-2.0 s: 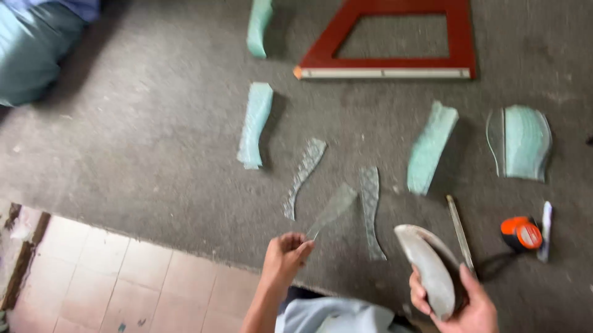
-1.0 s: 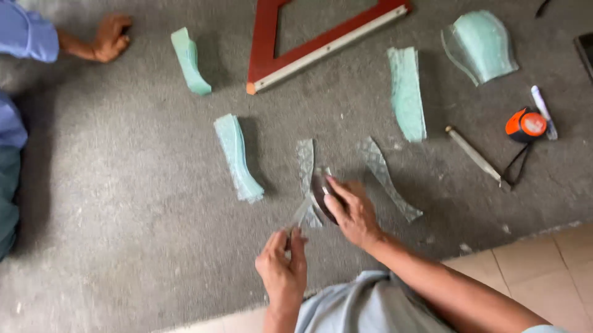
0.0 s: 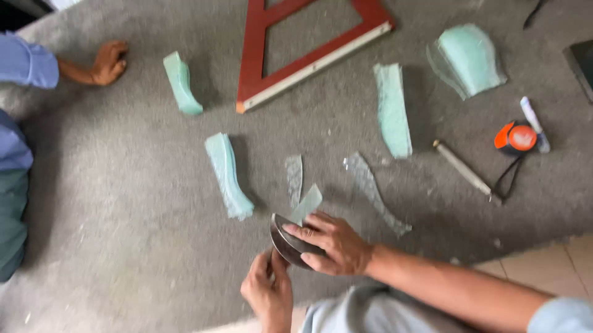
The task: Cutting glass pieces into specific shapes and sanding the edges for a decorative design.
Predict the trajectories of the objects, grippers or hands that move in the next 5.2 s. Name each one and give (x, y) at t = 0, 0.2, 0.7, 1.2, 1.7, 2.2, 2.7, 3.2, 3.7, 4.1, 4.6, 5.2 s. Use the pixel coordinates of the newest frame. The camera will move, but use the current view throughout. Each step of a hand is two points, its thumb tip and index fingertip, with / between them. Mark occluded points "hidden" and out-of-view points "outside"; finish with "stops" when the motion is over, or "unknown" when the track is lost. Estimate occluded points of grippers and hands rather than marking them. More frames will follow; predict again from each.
curved gray sanding disc: (293, 243) (285, 228) (313, 203) (302, 241) (308, 239) (329, 202) (341, 193) (378, 215) (343, 205) (330, 148) (316, 183) (348, 146)
wavy patterned glass strip: (298, 216) (297, 210) (294, 224) (307, 216) (309, 208) (307, 221) (308, 221) (311, 225) (310, 189) (321, 192) (316, 195) (310, 199)
left hand: (274, 251)/(277, 253) (274, 250)/(278, 251) (273, 251)/(275, 250) (288, 256)/(288, 240) (292, 255)/(292, 242) (284, 261)/(285, 244) (282, 265)/(283, 251) (309, 247)/(311, 242) (317, 200)/(320, 199) (318, 203)/(321, 213) (316, 203)/(319, 211) (311, 210)/(313, 219)
right hand: (308, 235)/(298, 209) (298, 229)/(291, 204) (314, 210)/(312, 186) (317, 255)/(305, 222) (324, 249)/(309, 222) (334, 217)/(328, 197) (338, 210)/(338, 188) (383, 210)/(381, 191) (344, 216)/(348, 181) (318, 163)/(332, 135) (316, 186)/(324, 151) (348, 137)/(358, 116)

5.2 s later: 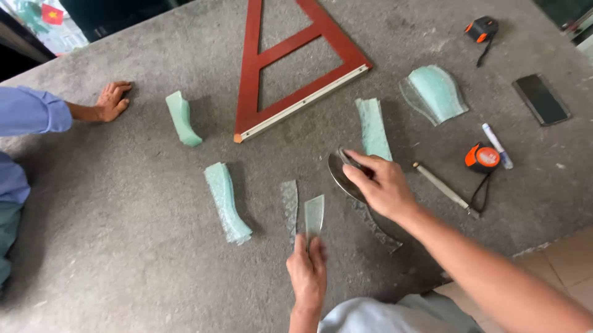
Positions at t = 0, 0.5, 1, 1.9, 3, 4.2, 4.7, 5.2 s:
curved gray sanding disc: (347, 175) (380, 180) (367, 221) (322, 242) (322, 256) (340, 238) (329, 250) (341, 234)
wavy patterned glass strip: (313, 227) (311, 221) (300, 221) (308, 244) (310, 246) (317, 243) (317, 230) (321, 238)
left hand: (315, 237)/(316, 246) (313, 229)/(309, 229) (289, 230)/(295, 225) (312, 261)/(311, 263) (300, 263)/(302, 259) (298, 265)/(302, 251) (303, 271)/(311, 248) (303, 276)/(313, 251)
right hand: (348, 167)/(353, 150) (379, 173)/(374, 162) (374, 215)/(363, 196) (319, 253)/(317, 230) (327, 249)/(323, 229) (344, 234)/(335, 214) (342, 267)/(329, 241) (341, 249)/(332, 227)

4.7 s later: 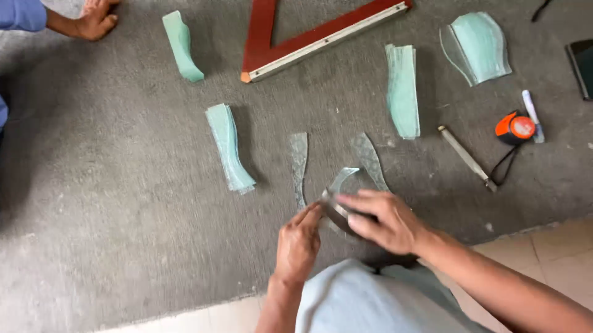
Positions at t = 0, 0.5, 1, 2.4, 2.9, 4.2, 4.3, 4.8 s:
curved gray sanding disc: (343, 215) (355, 200) (368, 190) (372, 194) (361, 188) (389, 224) (381, 214) (393, 185)
wavy patterned glass strip: (329, 193) (332, 202) (332, 215) (328, 197) (338, 193) (320, 169) (318, 165) (342, 174)
left hand: (310, 233)/(321, 211) (309, 238)/(322, 213) (305, 247)/(317, 221) (325, 195)/(321, 193) (337, 191)/(332, 194) (311, 159)/(320, 165) (315, 160)/(323, 167) (334, 167)/(345, 172)
right hand: (356, 234)/(343, 206) (354, 215)/(345, 192) (359, 194)/(362, 172) (383, 196)/(370, 163) (363, 202)/(366, 157) (387, 242)/(394, 199) (382, 225)/(388, 187) (399, 201)/(410, 158)

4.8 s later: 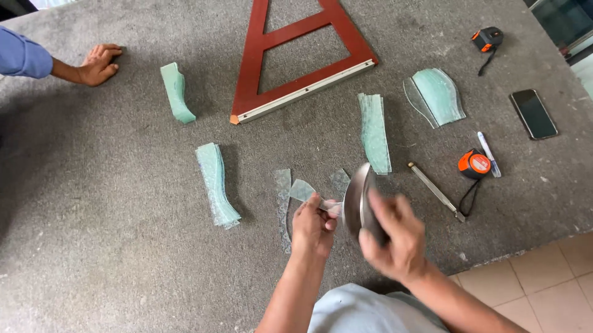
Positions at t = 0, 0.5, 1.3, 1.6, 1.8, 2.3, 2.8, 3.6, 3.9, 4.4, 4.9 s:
curved gray sanding disc: (360, 206) (409, 243) (452, 243) (456, 223) (456, 223) (420, 233) (338, 217) (354, 206) (387, 225) (367, 218) (390, 203)
wavy patterned glass strip: (317, 200) (299, 165) (301, 143) stops
wavy patterned glass strip: (341, 183) (341, 183) (396, 168) (420, 171) (424, 182) (440, 234) (301, 274) (332, 243) (332, 233) (316, 238) (319, 246)
left hand: (310, 193)/(320, 197) (302, 163)/(299, 173) (363, 193)/(340, 192) (356, 199)/(334, 194) (348, 200)/(334, 195) (356, 204)/(345, 211) (336, 235)/(334, 221) (341, 237)/(335, 234) (338, 222)/(335, 221) (335, 235)/(342, 224) (332, 240)/(338, 227)
right hand: (367, 221)/(373, 181) (422, 251)/(425, 220) (462, 244)/(460, 222) (464, 224)/(456, 204) (466, 224)/(455, 203) (427, 240)/(428, 211) (337, 225)/(351, 196) (361, 221)/(367, 212) (399, 226)/(403, 196) (356, 241)/(366, 209) (370, 223)/(384, 200)

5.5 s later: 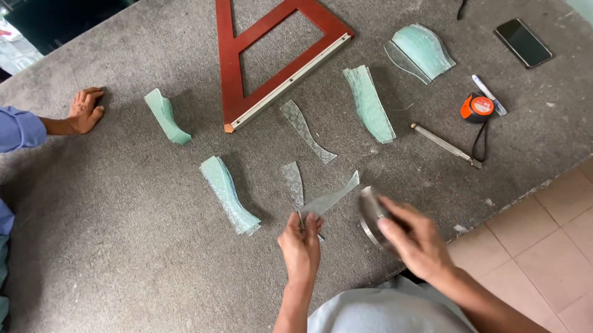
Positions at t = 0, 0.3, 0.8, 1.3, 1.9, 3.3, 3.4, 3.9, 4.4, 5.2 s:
curved gray sanding disc: (378, 220) (325, 235) (335, 230) (350, 210) (351, 208) (379, 248) (365, 250) (360, 224) (370, 213) (391, 228)
wavy patterned glass strip: (329, 200) (336, 208) (339, 204) (332, 214) (330, 215) (351, 215) (350, 211) (346, 218) (345, 217) (355, 224)
left hand: (311, 216)/(314, 215) (327, 237)/(324, 230) (318, 233)/(320, 236) (314, 237)/(316, 242) (310, 234)/(315, 234) (334, 243)/(339, 224) (331, 242)/(335, 225) (328, 248)/(332, 230) (324, 249)/(329, 230) (358, 238)/(351, 239)
right hand: (388, 221)/(384, 196) (335, 246)/(328, 214) (344, 233)/(341, 209) (350, 223)/(349, 201) (355, 210)/(353, 188) (388, 251)/(371, 225) (374, 255)/(357, 226) (361, 221)/(363, 198) (370, 213)/(374, 190) (394, 227)/(398, 207)

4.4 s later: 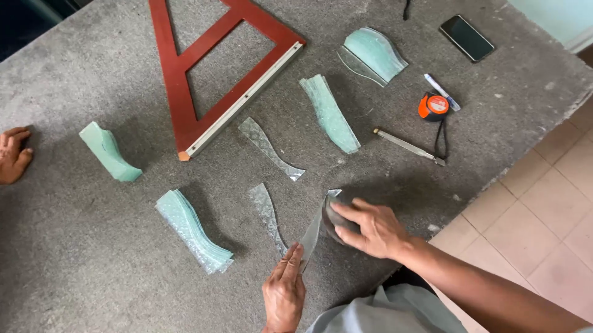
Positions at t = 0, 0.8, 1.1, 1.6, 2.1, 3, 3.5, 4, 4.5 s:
curved gray sanding disc: (338, 220) (361, 234) (345, 207) (367, 179) (375, 176) (371, 226) (404, 179) (354, 266) (358, 260)
wavy patterned glass strip: (314, 228) (326, 232) (338, 237) (349, 235) (324, 225) (330, 223) (351, 241) (349, 230) (349, 231)
left hand: (297, 266)/(300, 245) (330, 247)/(324, 247) (340, 256)/(332, 253) (346, 266)/(337, 268) (320, 241)/(327, 239) (324, 239)/(327, 222) (342, 247)/(358, 241) (335, 239)/(350, 241) (339, 239)/(346, 241)
right hand: (338, 221)/(339, 195) (363, 233)/(364, 210) (342, 209)/(352, 183) (364, 179)/(366, 169) (379, 188)/(378, 162) (388, 250)/(368, 213) (406, 190)/(405, 162) (368, 280)/(353, 240) (373, 262)/(365, 224)

